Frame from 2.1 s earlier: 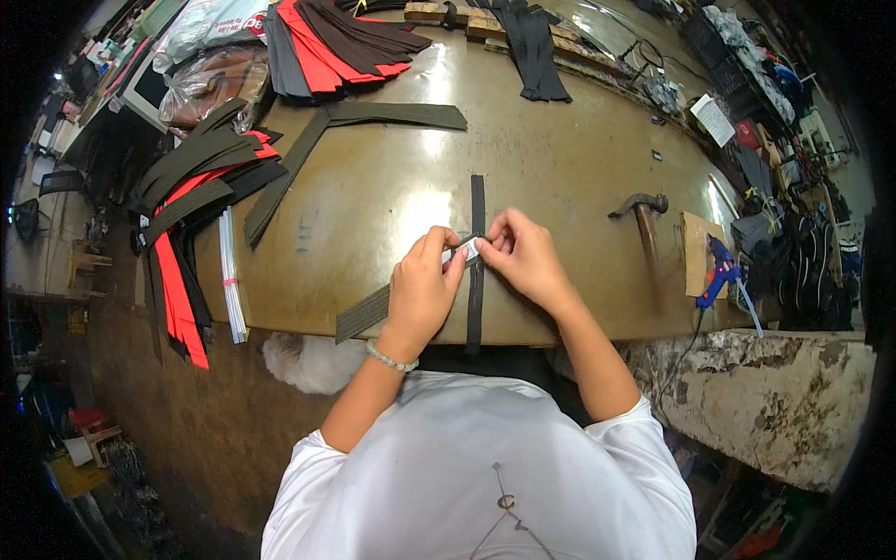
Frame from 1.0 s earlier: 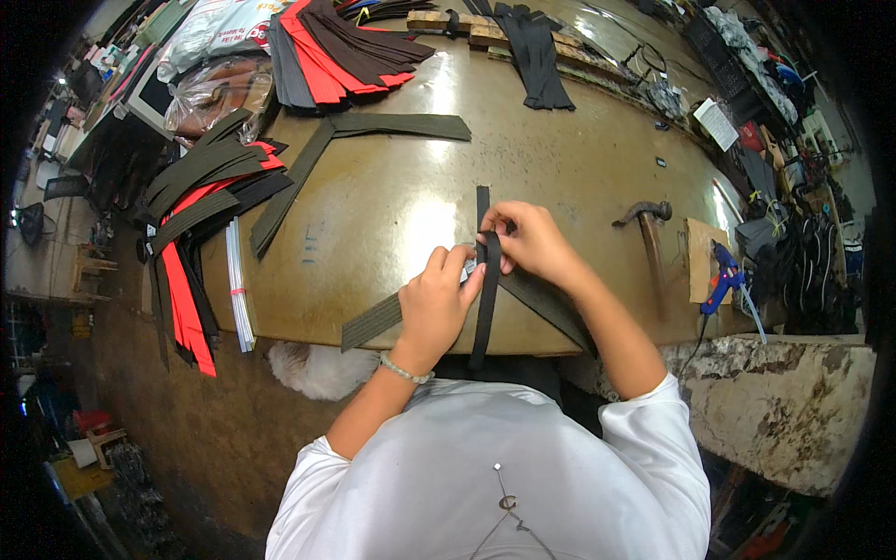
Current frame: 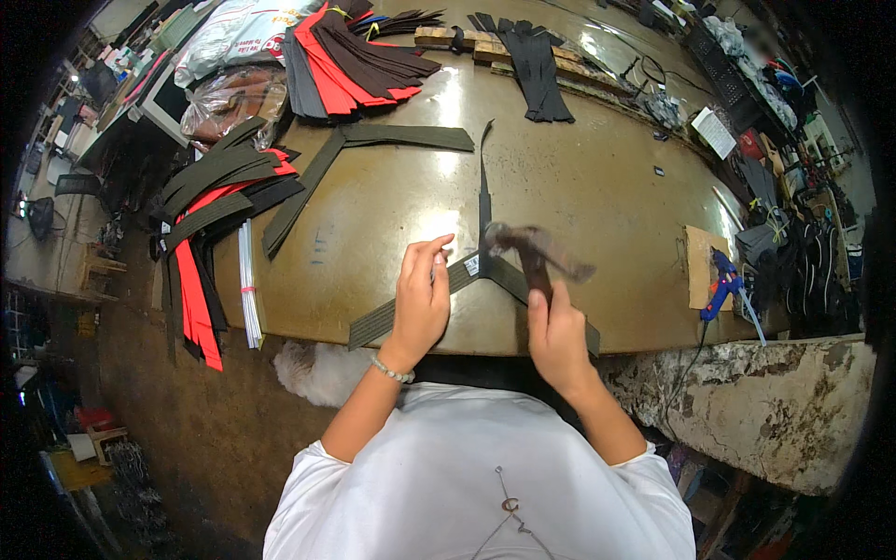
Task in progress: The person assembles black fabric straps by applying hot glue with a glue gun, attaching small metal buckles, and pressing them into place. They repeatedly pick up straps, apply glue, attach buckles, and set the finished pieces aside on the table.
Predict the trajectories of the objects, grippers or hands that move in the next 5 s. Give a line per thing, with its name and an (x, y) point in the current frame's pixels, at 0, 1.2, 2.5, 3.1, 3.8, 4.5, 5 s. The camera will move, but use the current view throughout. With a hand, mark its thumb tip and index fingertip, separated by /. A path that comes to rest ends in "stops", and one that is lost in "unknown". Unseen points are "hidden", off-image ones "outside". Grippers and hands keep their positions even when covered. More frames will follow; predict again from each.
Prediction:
claw hammer: (535, 266) (642, 250) stops
blue hot glue gun: (724, 283) (724, 283) (724, 283) (724, 283) (724, 283) (725, 286) (706, 234)
olive V-shaped fabric strap: (486, 265) (201, 217) stops
narrow black fabric strip: hidden hidden (515, 85) (517, 86) (493, 218) (481, 221) (483, 222)
bunch of small labels: (444, 255) hidden hidden (489, 91) (452, 344) (452, 339) (451, 335)
left hand: (447, 258)/(451, 239) (170, 267)/(168, 261) (532, 109)/(515, 105) (515, 92)/(509, 99) (470, 334)/(463, 330) (472, 352)/(473, 333) (470, 353)/(475, 334)
right hand: (526, 288)/(538, 294) (638, 268)/(649, 277) (638, 266)/(650, 272) (639, 261)/(656, 261) (502, 148)/(502, 146) (705, 292)/(730, 305) (696, 245)/(703, 236)

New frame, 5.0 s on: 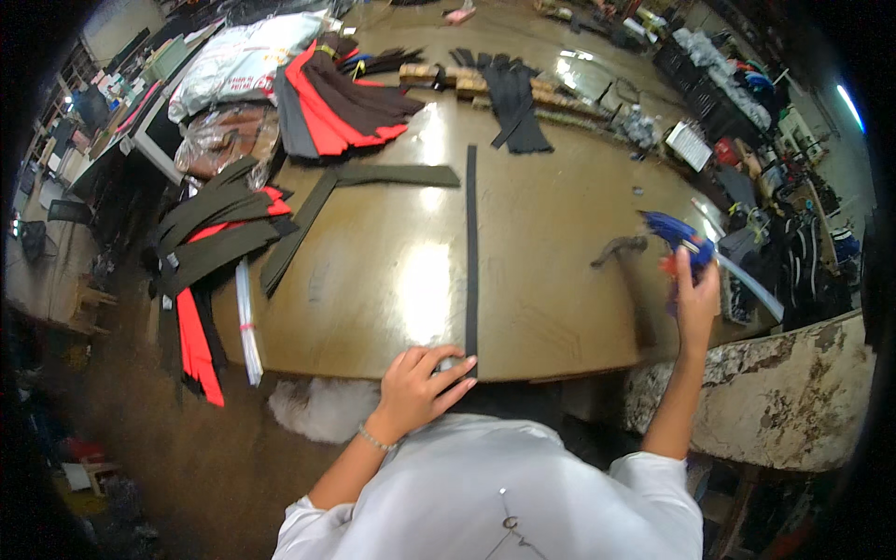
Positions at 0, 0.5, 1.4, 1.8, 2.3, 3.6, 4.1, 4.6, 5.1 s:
blue hot glue gun: (686, 245) (530, 284) (710, 243) (701, 279) stops
olive V-shaped fabric strap: (196, 259) (196, 259) (196, 259) (196, 259) (196, 259) (194, 330) (180, 309) (144, 281) (205, 211)
olive V-shaped fabric strap: (333, 175) (333, 175) (333, 175) (328, 169) (498, 194) (472, 274) stops
bunch of small labels: (448, 364) (446, 366) (316, 233) (350, 229) (416, 222) (153, 369) (154, 359) (120, 322) hidden
left hand: (468, 380)/(471, 362) (469, 381)/(471, 364) (339, 218)/(332, 213) (332, 185)/(310, 179) (466, 227)/(450, 203) (176, 346)/(160, 327) (166, 351)/(155, 335) (136, 309)/(121, 293) (182, 246)/(163, 213)
right hand: (678, 257)/(684, 248) (530, 295)/(539, 275) (702, 242)/(704, 251) (699, 316)/(698, 329) (522, 226)/(524, 204) (519, 286)/(510, 262) (703, 330)/(709, 325) (692, 318)/(696, 316) (689, 317)/(697, 318)

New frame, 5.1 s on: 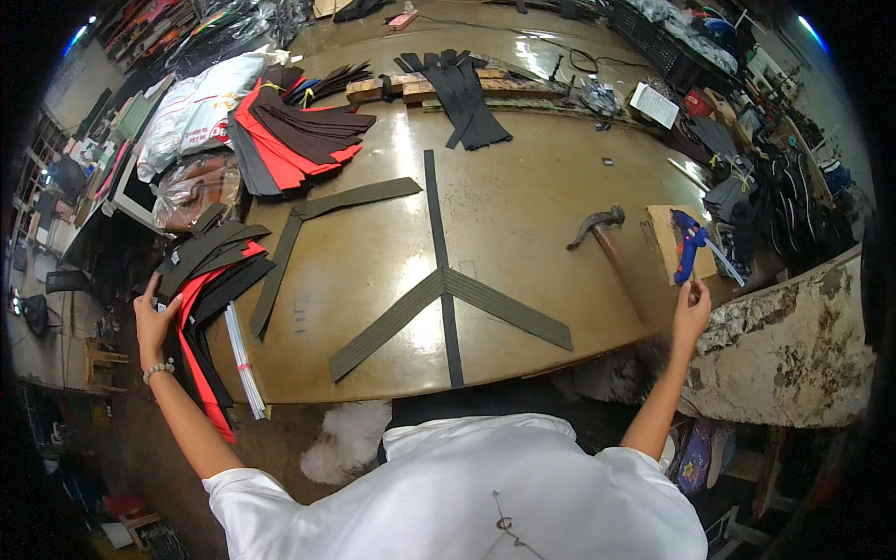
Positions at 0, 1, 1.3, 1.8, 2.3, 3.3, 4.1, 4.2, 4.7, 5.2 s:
blue hot glue gun: (689, 244) (495, 247) (493, 253) (497, 288) (699, 249) stops
olive V-shaped fabric strap: (444, 280) (447, 281) (447, 280) (446, 280) (446, 281) (449, 297) stops
small black size tag: hidden hidden hidden hidden hidden hidden (458, 317) (456, 320) (453, 322) (444, 305)
bunch of small labels: hidden hidden hidden hidden hidden hidden (422, 351) (420, 352) (419, 357) (413, 310)
left hand: (174, 300)/(151, 272) (434, 304)/(431, 288) (434, 303)/(433, 288) (434, 302)/(432, 286) (430, 305)/(429, 288) (436, 322)/(427, 306) (457, 333)/(454, 331) (455, 336)/(452, 334) (449, 340)/(442, 338) (438, 305)/(429, 310)
right hand: (685, 281)/(695, 280) (493, 260)/(511, 230) (490, 267)/(508, 232) (496, 307)/(506, 269) (695, 246)/(696, 264) (535, 251)/(544, 248) (468, 332)/(464, 314) (467, 332)/(463, 314) (462, 327)/(460, 320) (487, 310)/(488, 302)

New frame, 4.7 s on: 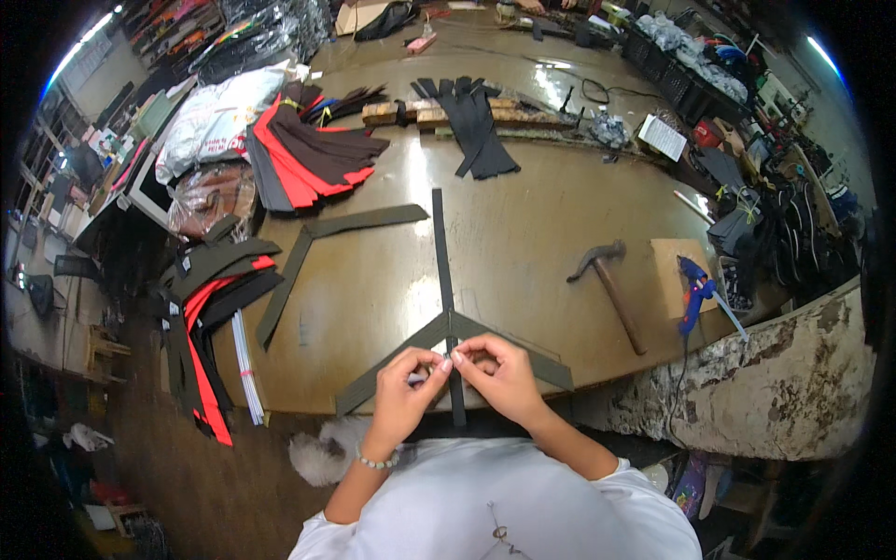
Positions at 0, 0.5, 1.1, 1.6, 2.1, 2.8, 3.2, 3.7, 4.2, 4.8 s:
claw hammer: (606, 280) (606, 280) (606, 280) (606, 280) (606, 280) (606, 280) (606, 280) (518, 318) (513, 308) (598, 258)
narrow black fabric strip: (448, 302) (448, 302) (448, 302) (441, 310) (445, 306) (445, 301) (445, 300) (452, 293) (452, 293) (493, 262)
olive V-shaped fabric strap: (451, 323) (451, 323) (452, 323) (451, 322) (451, 323) (450, 323) (450, 328) (454, 323) (453, 322) (448, 301)
small black size tag: (451, 347) (444, 330) (444, 324) (444, 324) hidden hidden (444, 327) (447, 323) (447, 323) hidden
bunch of small labels: (416, 378) (414, 333) (422, 336) (421, 339) (423, 337) (426, 340) (424, 343) (422, 347) (425, 353) (429, 360)
left hand: (446, 364)/(440, 362) (438, 330)/(429, 333) (443, 330)/(438, 323) (441, 330)/(439, 321) (445, 330)/(439, 322) (442, 330)/(442, 312) (439, 334)/(439, 319) (434, 339)/(430, 327) (438, 344)/(428, 328) (443, 337)/(439, 344)
right hand: (459, 352)/(459, 345) (485, 337)/(487, 329) (481, 388)/(474, 362) (467, 350)/(452, 340) (449, 307)/(452, 305) (484, 358)/(461, 333) (489, 349)/(472, 319) (520, 320)/(530, 322) (517, 317)/(533, 314) (448, 299)/(444, 305)

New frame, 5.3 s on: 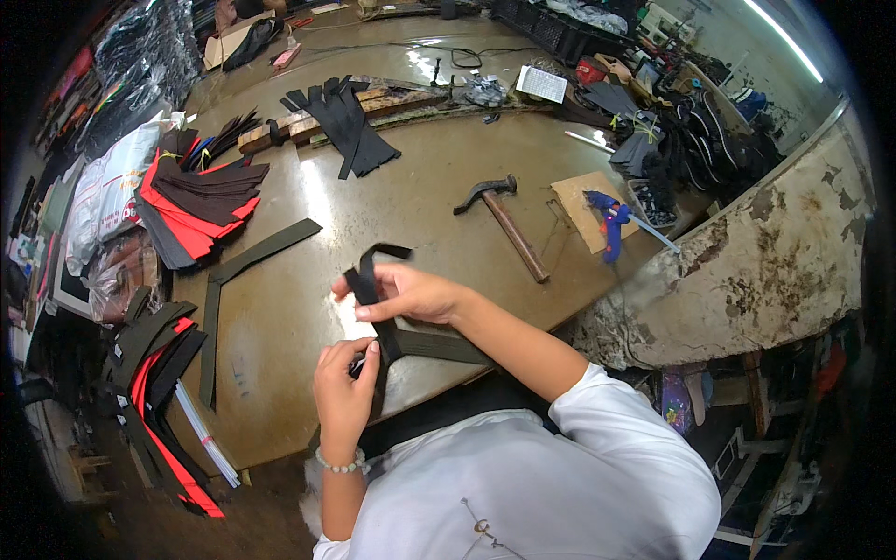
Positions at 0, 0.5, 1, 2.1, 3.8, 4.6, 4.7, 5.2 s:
blue hot glue gun: (612, 220) (612, 220) (612, 220) (453, 264) (601, 212) stops
narrow black fabric strip: (367, 269) (362, 333) (376, 348) stops
olive V-shaped fabric strap: (391, 340) (371, 337) (379, 336) stops
bunch of small labels: (357, 367) hidden hidden (365, 377) (332, 375) (344, 379) (346, 377) (356, 389)
left hand: (375, 348)/(369, 348) (362, 347)/(355, 337) (369, 345)/(370, 331) (368, 359)/(361, 358) (355, 357)/(342, 355) (366, 361)/(372, 355) (373, 358)/(377, 347) (384, 375)/(382, 373)
right hand: (359, 319)/(339, 295) (374, 326)/(359, 311) (406, 363)/(389, 353) (477, 268)/(480, 236) (346, 384)/(335, 364) (380, 355)/(362, 349) (383, 358)/(364, 350) (398, 374)/(387, 365)

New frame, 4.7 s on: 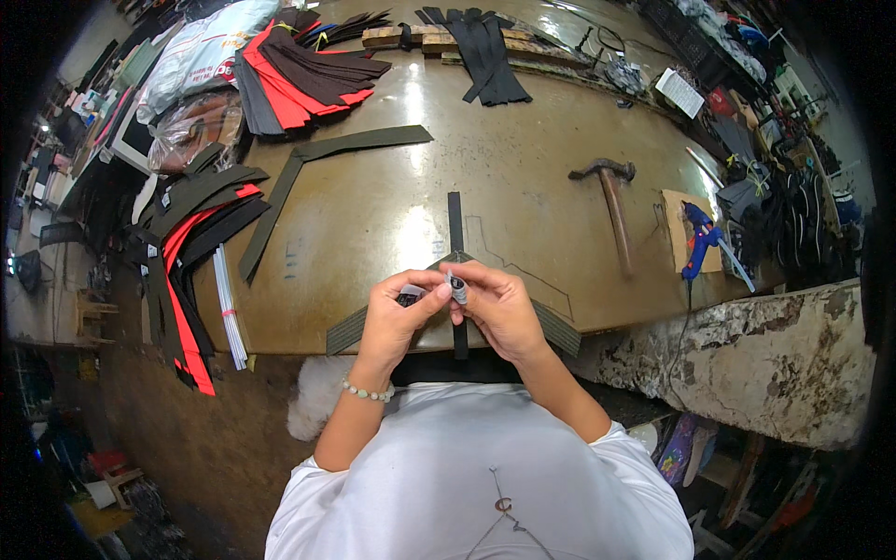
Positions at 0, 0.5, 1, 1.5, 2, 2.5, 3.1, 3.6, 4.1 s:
claw hammer: (612, 200) (612, 200) (612, 200) (612, 200) (612, 200) (612, 200) (612, 200) (618, 199) (506, 266)
narrow black fabric strip: (456, 249) (456, 249) (456, 249) (456, 249) (456, 249) (456, 249) (461, 256) (456, 217) (454, 206)
small white label: (456, 287) (459, 302) (463, 278) (463, 266) (463, 266) (469, 264) stops
bunch of small labels: (410, 294) (413, 311) (423, 287) (426, 262) (432, 299) (428, 269) hidden hidden (413, 264)
left hand: (448, 284)/(454, 275) (449, 306)/(446, 303) (451, 281)/(440, 279) (451, 260)/(427, 252) (447, 303)/(447, 289) (449, 276)/(436, 256) (450, 282)/(446, 259) (452, 271)/(455, 251) (418, 256)/(417, 248)
right hand: (457, 288)/(439, 273) (464, 311)/(456, 297) (468, 284)/(475, 288) (466, 270)/(481, 278) (464, 269)/(481, 278) (472, 277)/(478, 257) (471, 236)/(459, 231) (617, 212)/(630, 211) (504, 284)/(519, 286)

